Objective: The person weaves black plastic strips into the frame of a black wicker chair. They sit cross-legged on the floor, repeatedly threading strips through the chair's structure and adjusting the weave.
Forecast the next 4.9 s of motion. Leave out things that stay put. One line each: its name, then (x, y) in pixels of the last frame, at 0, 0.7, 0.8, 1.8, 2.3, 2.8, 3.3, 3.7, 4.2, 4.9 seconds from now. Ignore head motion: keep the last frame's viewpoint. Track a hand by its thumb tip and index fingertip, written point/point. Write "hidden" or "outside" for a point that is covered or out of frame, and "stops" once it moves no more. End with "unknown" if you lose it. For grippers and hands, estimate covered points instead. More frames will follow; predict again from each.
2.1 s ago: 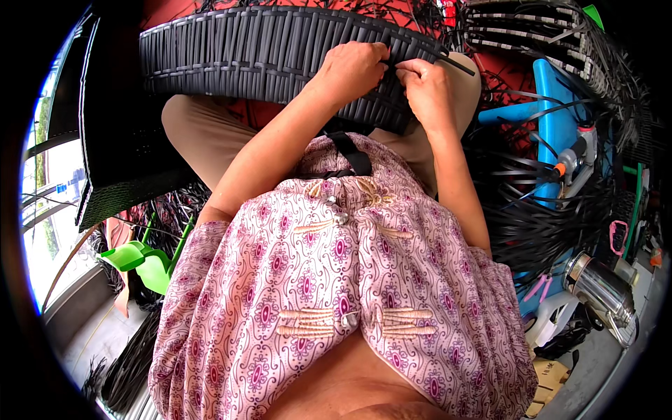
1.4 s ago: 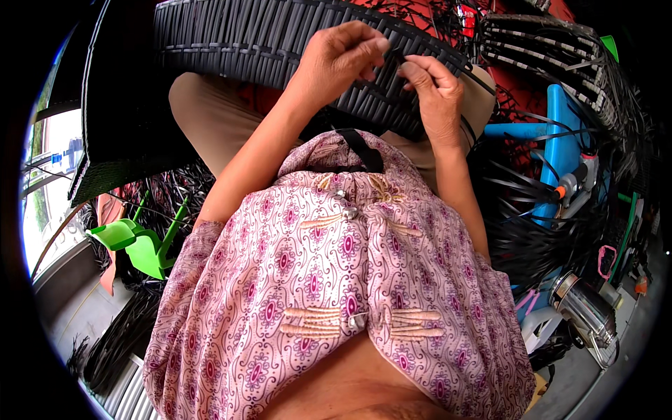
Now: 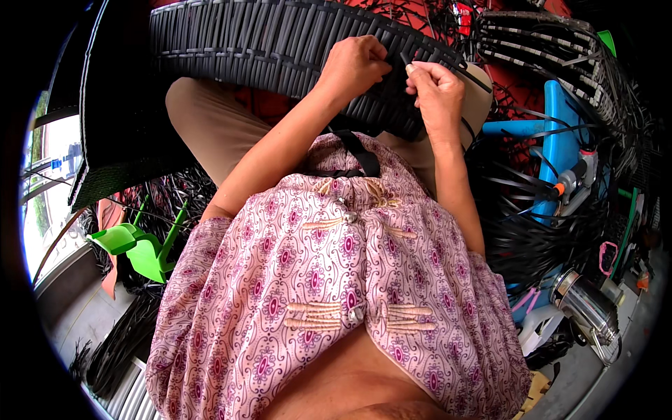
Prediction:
curved black wicker chair panel: (304, 55) (317, 56) (318, 57) (310, 54) (306, 55) (301, 48) (302, 48) (303, 52) (299, 52) (298, 39)
black plastic weaving strip: (406, 61) (395, 88) (395, 89) (384, 73) (378, 76) (355, 69) (372, 55) (360, 54) (350, 60) (304, 57)
left hand: (388, 68)/(379, 58) (385, 92)/(376, 81) (385, 93)/(376, 82) (374, 73)/(370, 63) (372, 74)/(367, 67) (336, 71)/(334, 66) (349, 61)/(337, 52) (343, 56)/(338, 50) (343, 58)/(340, 51) (299, 56)/(292, 56)
right hand: (410, 66)/(407, 66) (401, 97)/(402, 97) (402, 98)/(402, 97) (392, 79)/(395, 77) (384, 79)/(386, 76) (368, 76)/(376, 59) (378, 61)/(374, 61) (365, 61)/(367, 64) (354, 63)/(358, 65) (312, 66)/(314, 52)

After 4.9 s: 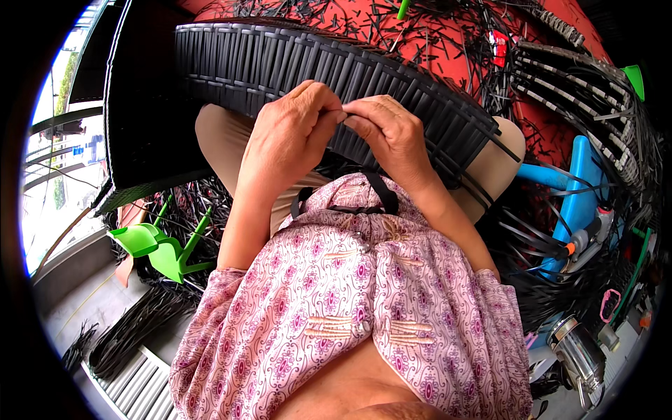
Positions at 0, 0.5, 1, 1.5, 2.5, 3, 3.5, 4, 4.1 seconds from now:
curved black wicker chair panel: (338, 88) (330, 88) (316, 85) (337, 95) (334, 82) (335, 84) (329, 82) stops
black plastic weaving strip: (343, 110) (366, 85) (379, 83) (371, 89) (314, 93) (355, 76) (346, 74) (341, 76) (338, 77)
left hand: (338, 111)/(331, 109) (354, 84)/(343, 83) (367, 92)/(367, 83) (360, 84)/(358, 74) (299, 95)/(298, 91) (332, 77)/(325, 66) (327, 76)/(330, 68) (330, 76)/(328, 67) (328, 78)/(324, 72)
right hand: (351, 118)/(354, 103) (374, 99)/(374, 95) (392, 93)/(393, 86) (379, 94)/(379, 88) (330, 101)/(334, 84) (360, 82)/(364, 82) (355, 80)/(361, 82) (345, 79)/(354, 80) (341, 79)/(351, 82)

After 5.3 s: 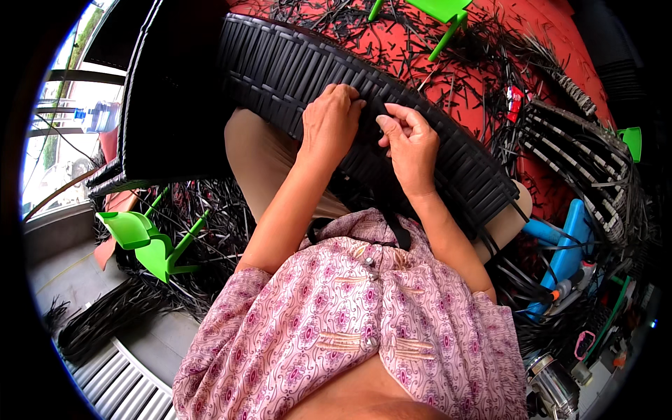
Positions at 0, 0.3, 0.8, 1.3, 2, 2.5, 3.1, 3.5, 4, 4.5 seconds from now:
curved black wicker chair panel: (370, 119) (369, 120) (365, 123) (366, 121) (350, 133) (354, 130) (358, 131) (354, 131) (348, 129) (331, 127)
black plastic weaving strip: (381, 108) (368, 104) (365, 103) (363, 104) (308, 115) (336, 106) (337, 101) (333, 99) (329, 100) (285, 96)
left hand: (360, 101)/(351, 96) (356, 100)/(354, 98) (355, 105)/(362, 87) (352, 104)/(360, 92) (288, 115)/(291, 111) (323, 103)/(318, 100) (326, 98)/(325, 90) (327, 97)/(328, 87) (322, 97)/(320, 98) (274, 89)/(276, 88)
right hand: (381, 118)/(383, 111) (373, 115)/(377, 108) (371, 108)/(372, 102) (371, 105)/(371, 102) (316, 125)/(321, 105) (338, 119)/(344, 116) (341, 109)/(347, 106) (336, 105)/(340, 100) (327, 108)/(335, 90) (289, 104)/(292, 93)

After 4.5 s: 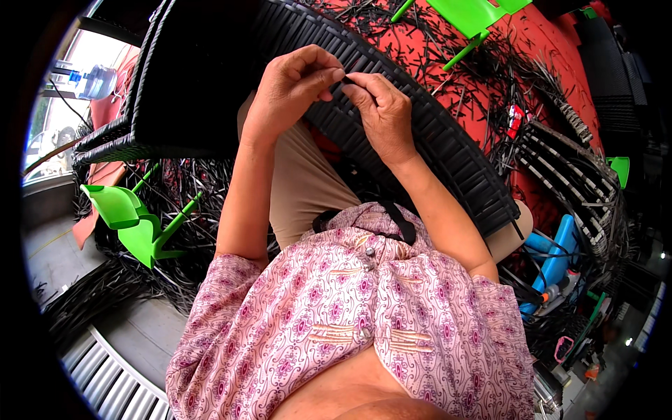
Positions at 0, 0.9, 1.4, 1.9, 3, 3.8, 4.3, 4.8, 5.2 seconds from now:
curved black wicker chair panel: (388, 121) (390, 122) (386, 118) (386, 113) (383, 114) (383, 113) (379, 115) (397, 132) (434, 129)
black plastic weaving strip: (345, 80) (362, 74) (353, 75) (318, 61) (339, 55) (332, 53) (328, 51) (268, 28) (290, 27)
left hand: (338, 70)/(338, 70) (351, 71)/(352, 65) (345, 71)/(345, 67) (304, 57)/(306, 55) (329, 58)/(322, 51) (326, 58)/(327, 52) (317, 46)/(314, 48) (258, 24)/(254, 24) (283, 24)/(279, 25)
right hand: (347, 89)/(351, 79) (364, 83)/(367, 79) (356, 78)/(364, 72) (324, 72)/(331, 52) (340, 62)/(346, 57) (334, 56)/(340, 54) (379, 77)/(389, 58) (526, 215)/(518, 212) (558, 195)/(537, 185)

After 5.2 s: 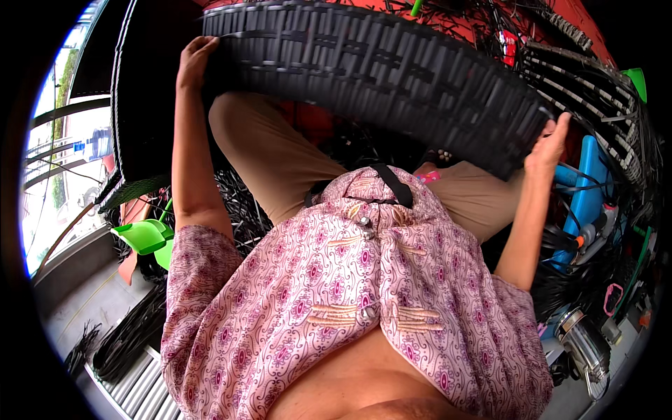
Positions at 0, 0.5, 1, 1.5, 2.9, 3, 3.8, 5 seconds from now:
curved black wicker chair panel: (386, 76) (434, 106) (401, 89) (395, 91) (427, 83) (426, 82) (414, 81) (430, 98)
black plastic weaving strip: (227, 38) (308, 93) (334, 111) (348, 135) (345, 121) (345, 120) (343, 116) (367, 78)
left hand: (219, 39)/(218, 40) (298, 99)/(293, 100) (314, 119)/(315, 115) (336, 144)/(332, 138) (365, 50)/(368, 40) (366, 49)/(368, 40) (364, 46)/(367, 40) (355, 78)/(349, 68)
right hand: (566, 115)/(540, 109) (601, 123)/(600, 130) (383, 88)/(386, 60) (352, 134)/(352, 120) (350, 124)/(351, 110) (350, 123)/(351, 109) (353, 118)/(356, 105) (373, 79)/(377, 80)

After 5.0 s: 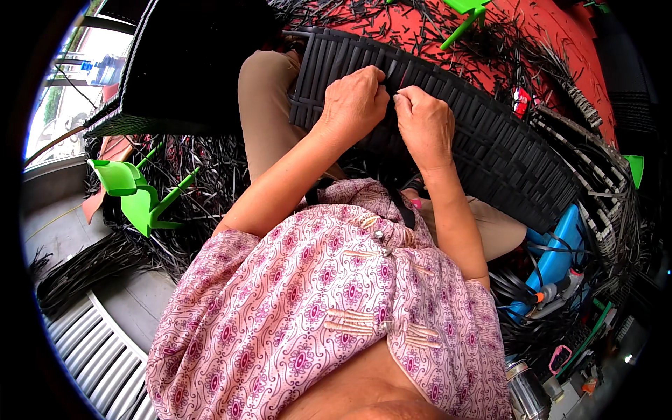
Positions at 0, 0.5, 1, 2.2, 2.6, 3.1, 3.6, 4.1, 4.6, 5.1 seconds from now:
curved black wicker chair panel: (443, 128) (446, 127) (440, 123) (429, 103) (425, 104) (424, 104) (410, 95) (418, 104) (418, 96) (410, 88)
black plastic weaving strip: (392, 91) (387, 89) (388, 88) (369, 68) (360, 69) (351, 76) (320, 79) (345, 66) (341, 74) (338, 88)
left hand: (381, 88)/(378, 77) (380, 89)/(375, 84) (382, 90)/(374, 89) (353, 80)/(347, 65) (348, 75)/(347, 64) (338, 76)/(332, 72) (311, 80)/(308, 77) (334, 73)/(323, 67) (330, 81)/(324, 70) (338, 80)/(332, 69)
right hand: (398, 94)/(401, 96) (395, 87)/(400, 92) (393, 89)/(401, 92) (374, 77)/(377, 72) (367, 76)/(371, 75) (356, 81)/(364, 73) (321, 85)/(327, 78) (348, 72)/(354, 72) (344, 81)/(351, 80) (339, 92)/(346, 86)

